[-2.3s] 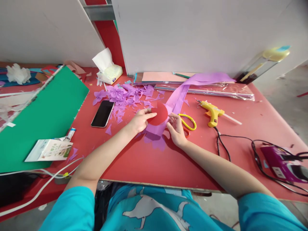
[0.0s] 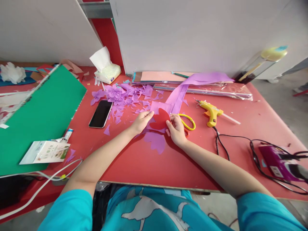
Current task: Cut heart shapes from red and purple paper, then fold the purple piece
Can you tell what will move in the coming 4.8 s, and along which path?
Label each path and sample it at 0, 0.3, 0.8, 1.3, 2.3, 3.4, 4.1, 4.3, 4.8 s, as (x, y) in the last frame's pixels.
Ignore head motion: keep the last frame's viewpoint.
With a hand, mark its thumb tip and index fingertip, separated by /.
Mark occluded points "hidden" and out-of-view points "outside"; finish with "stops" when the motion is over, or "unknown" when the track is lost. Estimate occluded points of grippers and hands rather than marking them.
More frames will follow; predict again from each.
right hand: (167, 121)/(168, 123) (167, 121)/(170, 124) (167, 122)/(169, 125) (166, 120)/(168, 115) (166, 120)/(169, 118) (167, 120)/(170, 114) (164, 120)/(168, 122) stops

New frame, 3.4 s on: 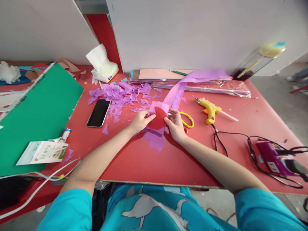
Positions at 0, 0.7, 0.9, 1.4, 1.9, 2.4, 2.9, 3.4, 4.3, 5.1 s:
red paper heart: (158, 119) (156, 121) (156, 121) (156, 121) (153, 118) (153, 118) (152, 118) (152, 115) (144, 85) (153, 96)
folded purple paper square: (158, 114) (157, 117) (156, 117) (156, 117) (152, 113) (151, 113) (151, 113) (150, 111) (139, 75) (147, 88)
scissors with yellow and red handles: (185, 121) (185, 121) (185, 121) (185, 121) (175, 116) (174, 117) (183, 114) (183, 114) (172, 124) (169, 128)
left hand: (158, 115)/(150, 120) (157, 119)/(156, 114) (157, 119)/(155, 117) (157, 118)/(156, 117) (153, 115)/(151, 115) (152, 115)/(151, 114) (153, 114)/(151, 113) (153, 112)/(150, 111) (143, 81)/(140, 86) (151, 93)/(147, 103)
right hand: (165, 118)/(169, 112) (163, 118)/(167, 120) (162, 119)/(166, 121) (163, 118)/(167, 121) (171, 120)/(171, 119) (179, 125)/(177, 117) (176, 115)/(182, 119) (190, 108)/(175, 119) (171, 132)/(162, 126) (168, 136)/(160, 132)

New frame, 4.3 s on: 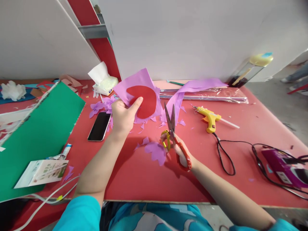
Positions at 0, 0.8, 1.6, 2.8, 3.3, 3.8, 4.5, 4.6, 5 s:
red paper heart: (144, 101) (153, 111) (156, 112) (156, 113) (154, 112) (152, 110) (158, 115) (158, 116) (161, 118)
folded purple paper square: (138, 92) (146, 103) (149, 105) (150, 107) (149, 106) (146, 104) (153, 108) (154, 109) (156, 111)
left hand: (142, 97)/(140, 101) (151, 108)/(147, 117) (154, 110)/(150, 114) (154, 111)/(150, 120) (153, 109)/(149, 118) (149, 108)/(143, 120) (156, 112)/(143, 127) (157, 113)/(144, 127) (158, 115)/(148, 129)
right hand: (173, 145)/(163, 138) (171, 150)/(162, 145) (174, 149)/(169, 150) (172, 146)/(169, 153) unknown

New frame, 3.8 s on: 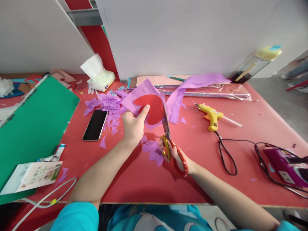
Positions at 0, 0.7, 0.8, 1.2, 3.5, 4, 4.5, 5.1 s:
red paper heart: (152, 108) (158, 114) (159, 114) (162, 116) (164, 118) (164, 118) stops
folded purple paper square: (145, 101) (153, 106) (154, 107) (156, 109) (159, 111) (158, 110) (160, 112) (160, 112)
scissors with yellow and red handles: (169, 140) (173, 139) (173, 140) (174, 141) hidden (175, 140) stops
left hand: (149, 105)/(141, 119) (157, 110)/(142, 126) (157, 111)/(143, 126) (158, 113)/(147, 128) (161, 115)/(150, 130) (161, 114)/(149, 130) (163, 115)/(154, 130) (163, 116)/(153, 131)
right hand: (174, 148)/(161, 147) (179, 150)/(161, 144) stops

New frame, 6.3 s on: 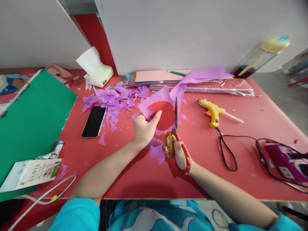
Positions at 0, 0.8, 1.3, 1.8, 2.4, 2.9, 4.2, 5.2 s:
red paper heart: (163, 114) (162, 114) (159, 112) (152, 106) (157, 110) (159, 110) (164, 115) (160, 112)
folded purple paper square: (159, 107) (158, 107) (155, 105) (146, 99) (151, 101) (152, 102) (158, 107) (154, 104)
left hand: (161, 111)/(147, 126) (160, 111)/(151, 122) (158, 109)/(152, 116) (151, 103)/(147, 101) (156, 105)/(151, 112) (157, 107)/(150, 119) (161, 112)/(149, 126) (158, 108)/(152, 117)
right hand: (179, 141)/(169, 146) (174, 138)/(170, 147) (172, 138)/(171, 149) (174, 141)/(164, 141) (176, 150)/(161, 142) (178, 149)/(161, 142) (180, 147)/(164, 144) (183, 138)/(167, 145)

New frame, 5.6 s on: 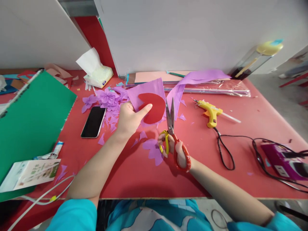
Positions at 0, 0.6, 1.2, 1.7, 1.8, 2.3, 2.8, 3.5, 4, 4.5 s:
red paper heart: (153, 107) (155, 114) (162, 119) (164, 120) (164, 120) (163, 119) (160, 118) (156, 116) (155, 114) (158, 115)
folded purple paper square: (147, 101) (152, 108) (158, 112) (161, 113) (161, 113) (160, 112) (158, 111) (155, 111) (154, 109) (157, 109)
left hand: (151, 105)/(145, 105) (153, 110)/(149, 109) (161, 114)/(156, 118) (163, 115)/(158, 123) (163, 115)/(158, 121) (162, 115)/(158, 115) (160, 114)/(155, 112) (155, 114)/(152, 108) (154, 112)/(150, 104) (157, 112)/(152, 105)
right hand: (179, 141)/(161, 141) (180, 149)/(160, 141) (181, 147)/(161, 137) (179, 145)/(164, 139) (180, 145)/(164, 141) (179, 144)/(167, 145) (178, 143)/(170, 147) (175, 143)/(170, 150) (175, 145)/(161, 143) (178, 146)/(165, 144)

